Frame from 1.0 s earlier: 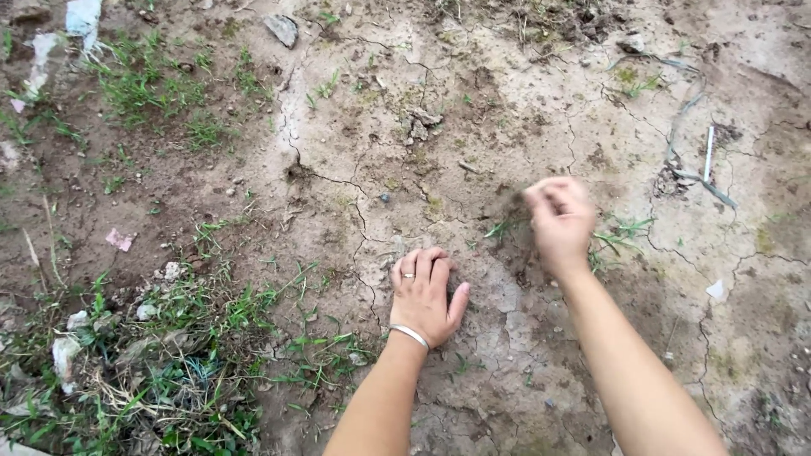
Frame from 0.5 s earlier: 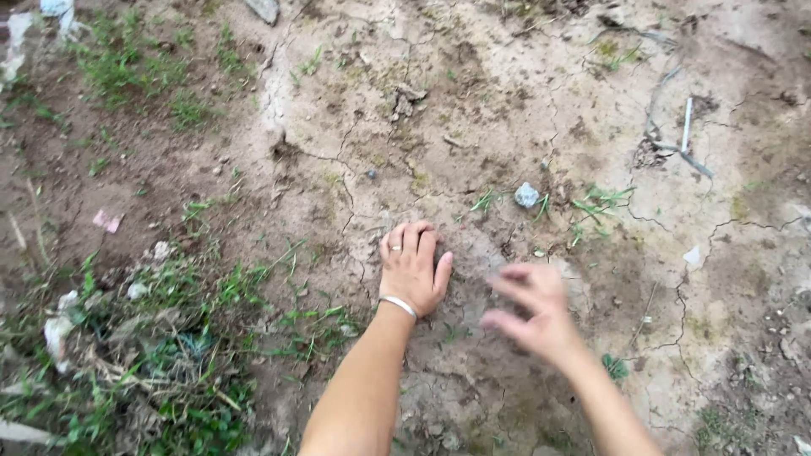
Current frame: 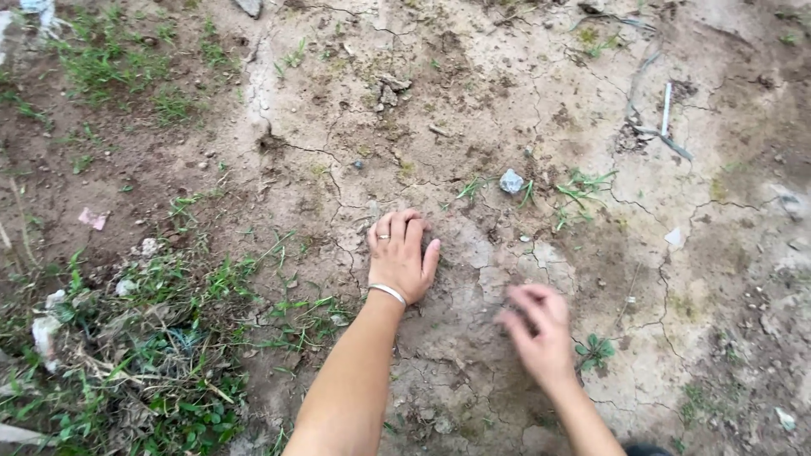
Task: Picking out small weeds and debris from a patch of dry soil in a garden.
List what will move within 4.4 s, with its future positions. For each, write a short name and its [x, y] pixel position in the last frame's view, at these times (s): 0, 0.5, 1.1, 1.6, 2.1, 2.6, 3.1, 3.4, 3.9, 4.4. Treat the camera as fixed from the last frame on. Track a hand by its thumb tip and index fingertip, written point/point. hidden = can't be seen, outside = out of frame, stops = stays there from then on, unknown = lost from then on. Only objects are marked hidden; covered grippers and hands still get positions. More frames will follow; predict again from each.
small green rosette weed: [594, 352] [592, 344] [589, 338] [687, 337] [653, 362] stops
right hand: [498, 320]/[500, 301] [580, 318]/[575, 318] [600, 350]/[606, 348] [702, 347]/[705, 347] [541, 426]/[542, 412] [492, 431]/[487, 416] [566, 450]/[572, 421] outside outside [689, 408]/[719, 407]

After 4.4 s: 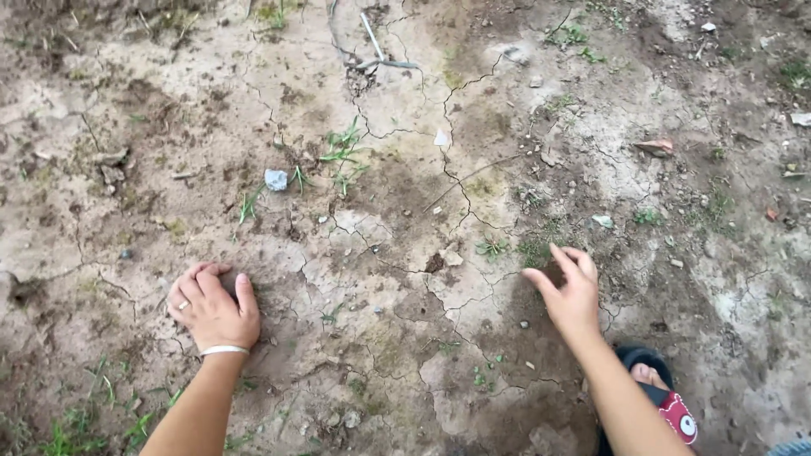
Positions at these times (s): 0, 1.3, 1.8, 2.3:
right hand: [530, 272]/[548, 257] [532, 204]/[536, 201] [532, 187]/[535, 183] [546, 248]/[554, 246]

